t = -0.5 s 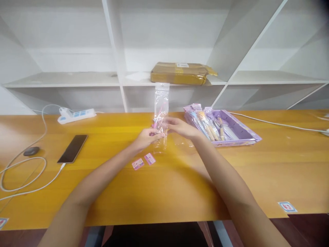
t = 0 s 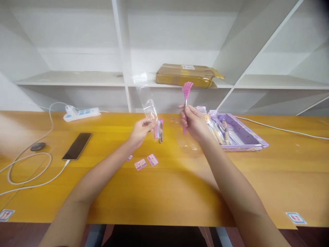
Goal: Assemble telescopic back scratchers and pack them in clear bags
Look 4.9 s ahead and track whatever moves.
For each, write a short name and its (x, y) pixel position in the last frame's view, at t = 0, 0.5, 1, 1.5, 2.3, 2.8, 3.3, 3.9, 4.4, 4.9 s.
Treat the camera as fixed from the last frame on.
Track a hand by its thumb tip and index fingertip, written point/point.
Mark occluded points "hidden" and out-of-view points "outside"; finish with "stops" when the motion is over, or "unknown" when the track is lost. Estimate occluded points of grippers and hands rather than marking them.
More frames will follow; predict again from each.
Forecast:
pink telescopic back scratcher: (186, 107) (163, 129) (161, 123) (152, 117) (142, 116) (140, 112) (148, 117) (149, 114) (163, 138) (150, 161)
clear plastic bag: (146, 103) (124, 102) (125, 102) (114, 97) (137, 113) (137, 111) (144, 114) (145, 110) (165, 132) (150, 154)
left hand: (158, 122)/(156, 125) (138, 104)/(135, 112) (146, 110)/(144, 111) (145, 111)/(142, 111) (161, 121)/(160, 125) (156, 118)/(155, 119) (164, 126)/(163, 131) (166, 138)/(164, 136) (161, 162)/(163, 160) (149, 125)/(149, 123)
right hand: (184, 106)/(180, 108) (169, 130)/(168, 137) (167, 125)/(165, 128) (167, 129)/(165, 128) (161, 131)/(164, 122) (169, 131)/(169, 132) (166, 127)/(166, 129) (163, 133)/(161, 122) (162, 128)/(162, 126) (146, 154)/(149, 152)

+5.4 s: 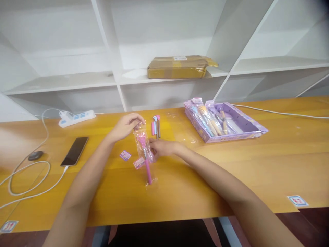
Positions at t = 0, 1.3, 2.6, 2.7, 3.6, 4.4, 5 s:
pink telescopic back scratcher: (146, 159) (153, 163) (147, 168) (147, 167) (148, 161) (152, 152) (155, 134)
clear plastic bag: (145, 153) (153, 157) (147, 163) (147, 163) (148, 158) (150, 147) (152, 130)
pink label card: (151, 156) (159, 114) (147, 129) (147, 129) (147, 127) (145, 119) (139, 108)
left hand: (141, 121)/(143, 124) (147, 118)/(151, 121) (148, 117)/(151, 122) (147, 117)/(150, 122) (152, 130)/(153, 130) (149, 122)/(149, 126) (140, 113)/(141, 114)
right hand: (154, 161)/(149, 155) (165, 115)/(157, 109) (155, 129)/(147, 127) (156, 130)/(148, 130) (155, 129)/(153, 129) (151, 137)/(158, 139) (153, 140)/(156, 139)

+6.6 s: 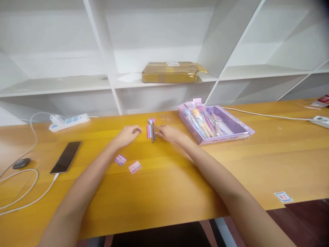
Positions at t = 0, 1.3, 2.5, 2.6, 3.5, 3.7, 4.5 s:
telescopic metal rod with pink claw: (153, 130) (174, 108) (172, 109) (173, 109) (172, 111) (168, 113) (163, 121)
pink handle grip: (148, 132) (144, 130) (143, 126) stops
left hand: (138, 133)/(143, 132) (142, 133)/(145, 133) (143, 128)/(146, 131) stops
right hand: (157, 132)/(156, 129) (173, 103)/(171, 107) (172, 106)/(167, 111) (171, 106)/(166, 111) (164, 112)/(159, 118) (166, 109)/(159, 111) (173, 106)/(167, 115)

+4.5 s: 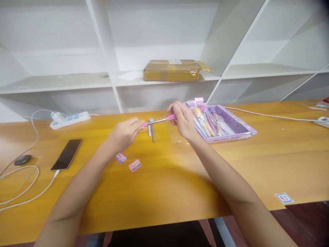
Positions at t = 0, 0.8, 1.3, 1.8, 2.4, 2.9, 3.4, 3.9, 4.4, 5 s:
telescopic metal rod with pink claw: (163, 119) (160, 124) (153, 122) (147, 128) (149, 109) (163, 101) (161, 101) (159, 101) (162, 103) (150, 112)
pink handle grip: (142, 126) (145, 129) (136, 128) (109, 132) hidden hidden hidden hidden hidden (87, 130)
left hand: (143, 127)/(144, 128) (146, 129)/(146, 133) (141, 130)/(143, 129) (140, 129)/(134, 134) (110, 113)/(106, 120) (89, 111)/(86, 119) (91, 114)/(91, 118) (87, 117)/(90, 120) (96, 119)/(99, 122) (112, 124)/(113, 128)
right hand: (174, 104)/(168, 114) (167, 110)/(166, 123) (160, 123)/(154, 121) (155, 129)/(149, 129) (192, 102)/(183, 103) (241, 88)/(231, 90) (227, 94)/(223, 91) (226, 95)/(220, 93) (222, 98)/(215, 92) (189, 108)/(180, 102)

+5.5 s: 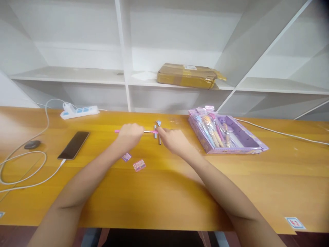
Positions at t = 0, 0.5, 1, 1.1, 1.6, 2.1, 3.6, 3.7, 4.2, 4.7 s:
telescopic metal rod with pink claw: (150, 132) (152, 133) (153, 129) (152, 126) (164, 110) (167, 109) (159, 114) (162, 114) (150, 135) (151, 134)
left hand: (136, 133)/(137, 136) (138, 133)/(141, 136) (139, 130)/(139, 133) (136, 127)/(136, 130) (102, 111)/(102, 114) (104, 113)/(104, 116) (118, 121)/(119, 124) (125, 123)/(126, 126) (139, 135)/(139, 138) (140, 135)/(140, 137)
right hand: (162, 135)/(159, 134) (159, 135)/(160, 136) (162, 130)/(161, 130) (167, 127)/(164, 127) (226, 109)/(217, 108) (225, 110)/(219, 107) (207, 113)/(200, 109) (202, 113)/(195, 109) (162, 138)/(160, 138) (156, 136)/(159, 136)

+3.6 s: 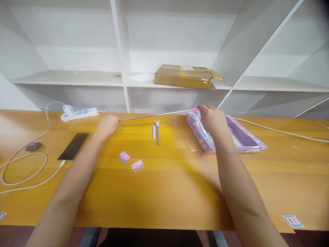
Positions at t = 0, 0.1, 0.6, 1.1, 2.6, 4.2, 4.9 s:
telescopic metal rod with pink claw: (157, 115) (160, 115) (149, 135) (150, 135) (164, 107) (159, 123) (140, 125)
clear plastic bag: (180, 136) (180, 136) hidden hidden hidden hidden (182, 129)
left hand: (117, 122)/(118, 125) (123, 124)/(125, 127) (137, 135)/(138, 138) (139, 135)/(139, 137) (99, 112)/(101, 116) (141, 134)/(140, 140) (135, 133)/(141, 126)
right hand: (204, 112)/(198, 109) (199, 113)/(192, 109) (160, 138)/(158, 138) (154, 136)/(158, 137) (228, 109)/(218, 106) (181, 120)/(176, 118) (179, 133)/(182, 130)

